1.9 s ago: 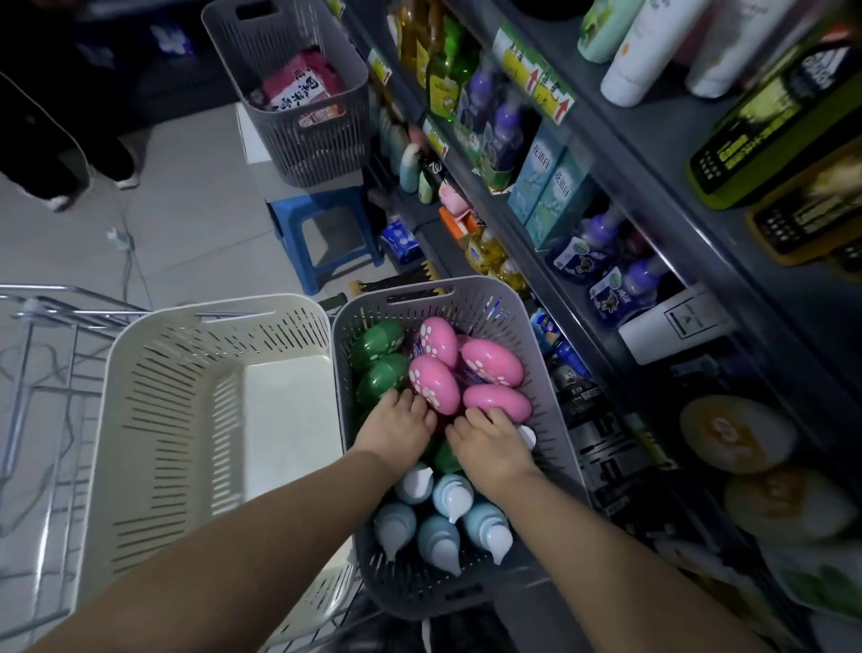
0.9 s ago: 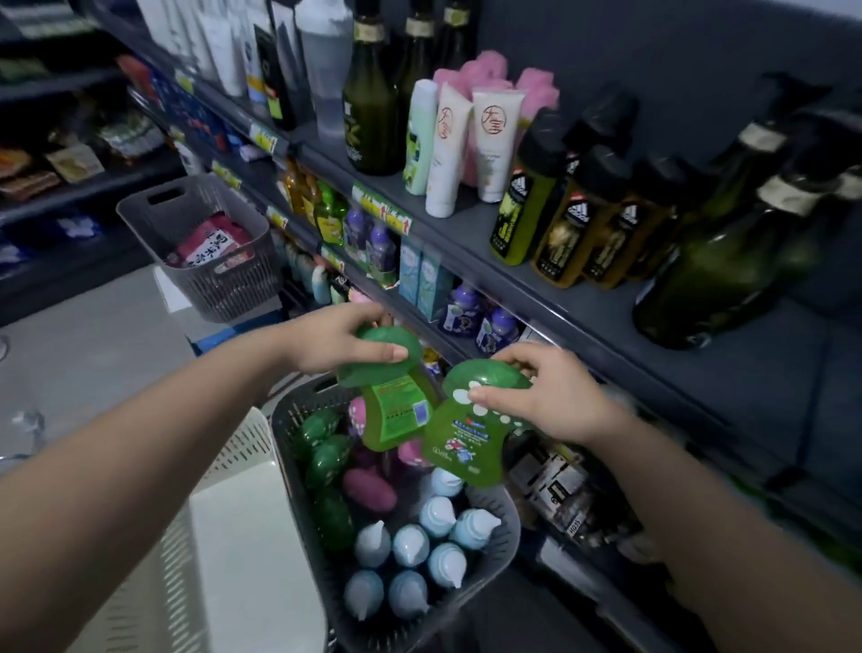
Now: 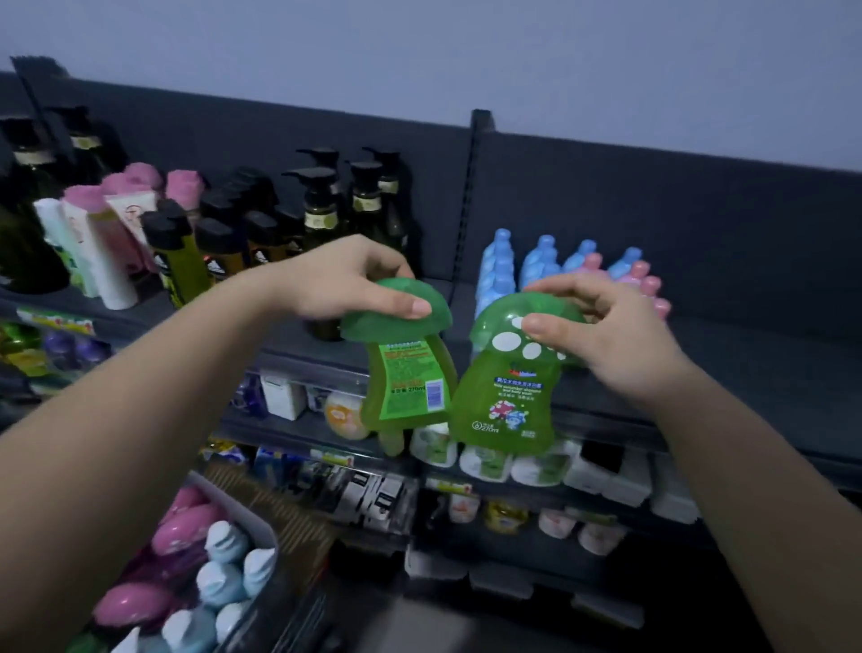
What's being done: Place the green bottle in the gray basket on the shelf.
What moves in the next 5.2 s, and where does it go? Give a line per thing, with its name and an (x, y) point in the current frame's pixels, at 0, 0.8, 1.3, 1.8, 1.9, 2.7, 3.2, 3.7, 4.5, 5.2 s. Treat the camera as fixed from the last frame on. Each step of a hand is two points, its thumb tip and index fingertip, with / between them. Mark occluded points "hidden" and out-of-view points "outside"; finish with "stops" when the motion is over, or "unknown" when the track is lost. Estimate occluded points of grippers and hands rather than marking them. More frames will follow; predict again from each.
green mushroom-shaped bottle: (513, 376) outside outside (804, 284) (796, 284) outside stops
green mushroom-shaped bottle: (404, 355) (785, 277) (753, 206) (738, 225) (737, 221) (740, 229) (842, 273) (804, 285) (752, 331) (744, 325)
left hand: (435, 311)/(410, 306) outside/(830, 229) (816, 161)/(781, 163) (793, 188)/(764, 189) (787, 186)/(761, 187) (808, 184)/(752, 193) outside outside/(852, 238) (775, 321)/(769, 290) (761, 315)/(751, 286)
right hand: (525, 328)/(524, 296) outside (856, 242)/outside (772, 278)/(780, 265) (765, 279)/(771, 267) (820, 238)/(830, 220) (829, 299)/(822, 270) (856, 280)/(840, 255) (795, 328)/(794, 304) (785, 322)/(780, 299)

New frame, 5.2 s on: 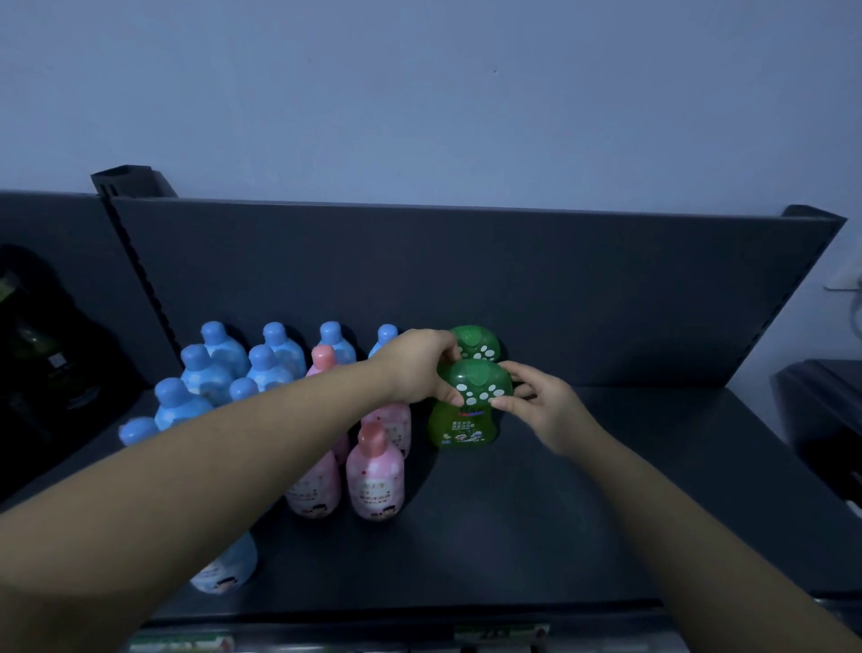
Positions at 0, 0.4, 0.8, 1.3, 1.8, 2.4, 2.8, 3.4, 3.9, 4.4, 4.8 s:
green mushroom-shaped bottle: (467, 404) (465, 402) (470, 403) (465, 401) (466, 401) (466, 401) (460, 401) (461, 405) (487, 413) (487, 413) hidden
left hand: (463, 403)/(455, 362) (460, 396)/(453, 355) (462, 397)/(456, 354) (460, 395)/(454, 355) (436, 350)/(436, 332) (418, 331)/(438, 325) (459, 384)/(450, 349) (461, 384)/(448, 351) (394, 344)/(381, 311) (28, 457)/(0, 401) outside
right hand: (494, 402)/(492, 370) (493, 385)/(493, 362) (505, 337)/(483, 346) (504, 343)/(493, 343) (500, 367)/(495, 350) (514, 355)/(510, 358) (489, 392)/(492, 370) (489, 395)/(492, 370) (484, 322)/(484, 304) (175, 415)/(164, 337) outside

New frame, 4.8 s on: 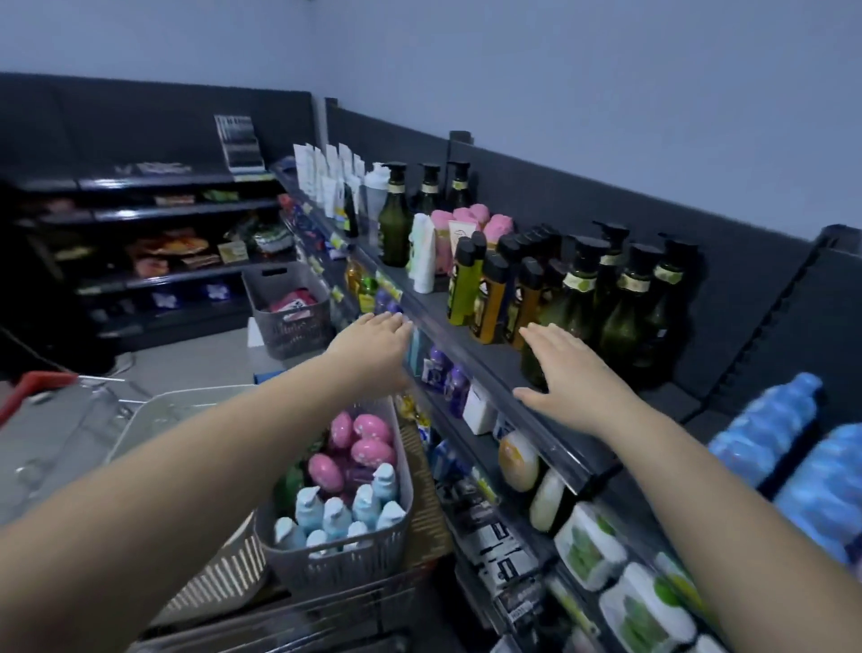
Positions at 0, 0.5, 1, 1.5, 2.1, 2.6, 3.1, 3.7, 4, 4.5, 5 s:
green mushroom-shaped bottle: hidden (272, 436) (272, 436) (272, 436) (271, 452) (288, 399) (327, 353) (469, 357) (681, 472) outside outside
green mushroom-shaped bottle: hidden (250, 473) (250, 473) hidden hidden (263, 426) (272, 368) (416, 343) (582, 423) outside outside
left hand: (418, 377)/(415, 313) (243, 410)/(238, 348) (241, 450)/(240, 408) (262, 456)/(259, 455) (273, 480)/(278, 464) (265, 431)/(269, 405) (276, 353)/(276, 341) (427, 324)/(440, 317) (607, 401)/(614, 386) outside outside
right hand: (510, 384)/(523, 319) (343, 393)/(348, 336) (306, 417)/(295, 376) (279, 442)/(281, 429) (288, 446)/(276, 435) (286, 402)/(291, 385) (343, 340)/(343, 326) (502, 329)/(503, 316) (749, 431)/(734, 402) outside outside

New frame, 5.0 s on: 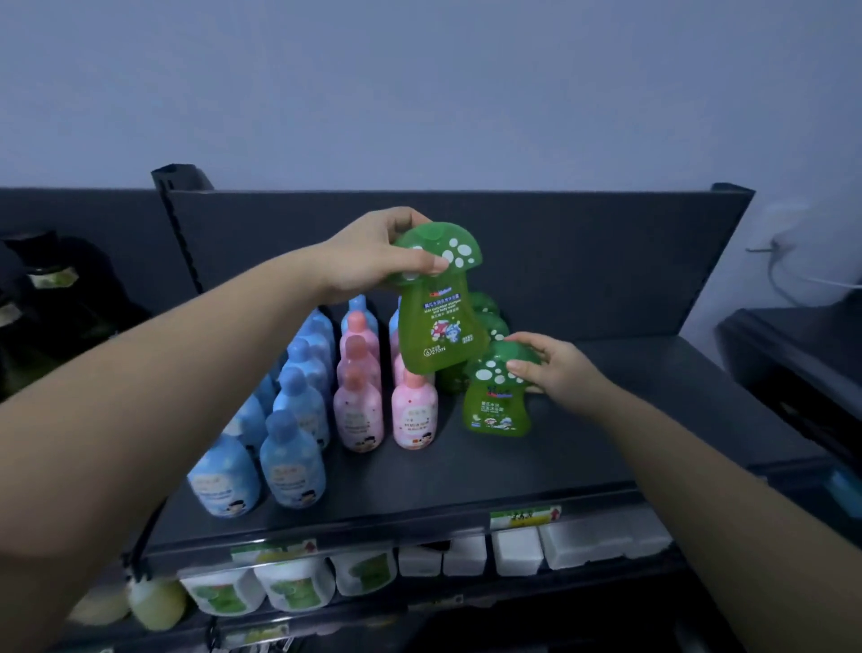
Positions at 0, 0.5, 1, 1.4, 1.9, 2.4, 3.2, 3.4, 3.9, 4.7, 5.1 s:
green mushroom-shaped bottle: (501, 389) (487, 384) (494, 384) (493, 383) (501, 360) (501, 360) (501, 360) (501, 360) (495, 362) (534, 364) (534, 364)
green mushroom-shaped bottle: (439, 298) (441, 272) (434, 271) (439, 274) (500, 322) (505, 398) (496, 417) (496, 418) (496, 418) (519, 413) (572, 418)
left hand: (443, 266)/(439, 243) (443, 244)/(441, 225) (442, 244)/(440, 220) (454, 246)/(443, 224) (518, 299)/(492, 261) (513, 389)/(490, 349) (501, 411)/(488, 374) (475, 345)/(470, 342) (465, 372)/(463, 346) (494, 403)/(487, 365) (486, 406)/(469, 350)
right hand: (507, 367)/(501, 344) (507, 390)/(503, 347) (504, 378)/(489, 339) (502, 379)/(483, 341) (527, 294)/(509, 250) (520, 391)/(507, 342) (529, 419)/(513, 376) (536, 375)/(528, 353) (515, 380)/(512, 363) (523, 406)/(506, 374) (520, 389)/(500, 345)

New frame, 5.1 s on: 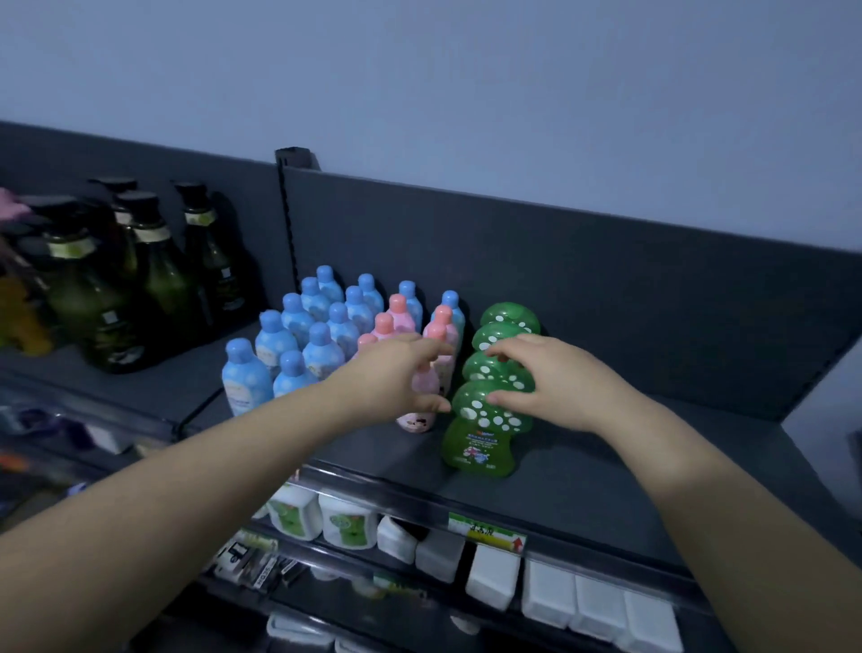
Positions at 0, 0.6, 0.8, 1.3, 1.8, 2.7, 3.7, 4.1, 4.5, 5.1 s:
green mushroom-shaped bottle: hidden outside outside outside outside outside outside outside outside (120, 398)
pink mushroom-shaped bottle: hidden outside outside outside outside outside outside outside outside (116, 414)
left hand: (448, 405)/(450, 348) (175, 441)/(120, 346) outside outside outside outside outside outside outside outside
right hand: (485, 396)/(482, 349) (243, 427)/(235, 325) (49, 470)/(48, 346) outside outside outside outside outside outside (16, 360)/(32, 320)

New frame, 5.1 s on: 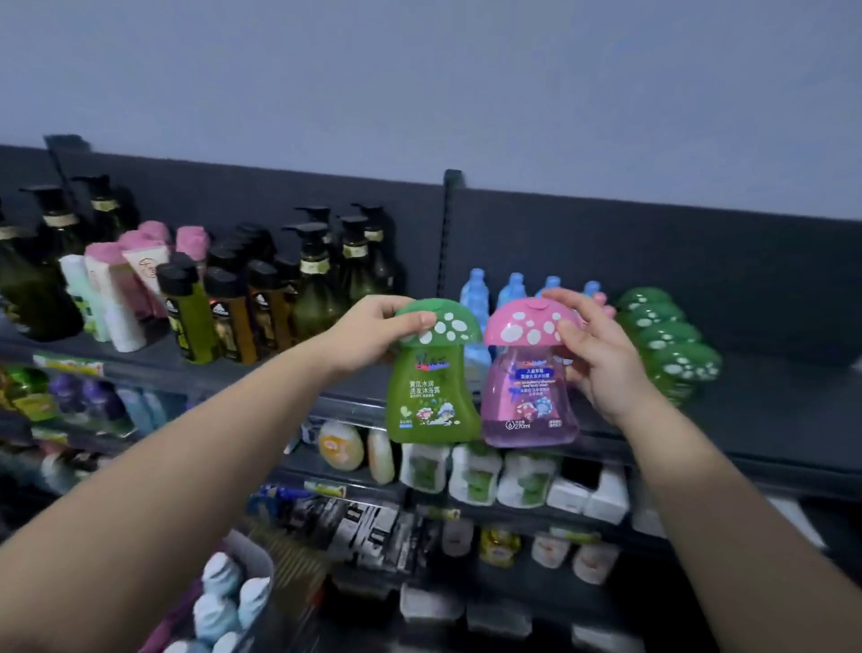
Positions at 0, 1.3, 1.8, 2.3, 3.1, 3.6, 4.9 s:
green mushroom-shaped bottle: (434, 372) (769, 384) (748, 411) (740, 415) (735, 415) (741, 419) (716, 424)
pink mushroom-shaped bottle: (529, 373) outside outside outside outside outside (798, 319)
left hand: (439, 322)/(436, 331) (830, 351)/(803, 343) (791, 396)/(779, 370) (783, 400)/(772, 369) (775, 398)/(768, 361) (780, 382)/(768, 357) (795, 305)/(791, 287)
right hand: (554, 324)/(542, 298) outside outside outside outside outside (815, 302)/(814, 284)

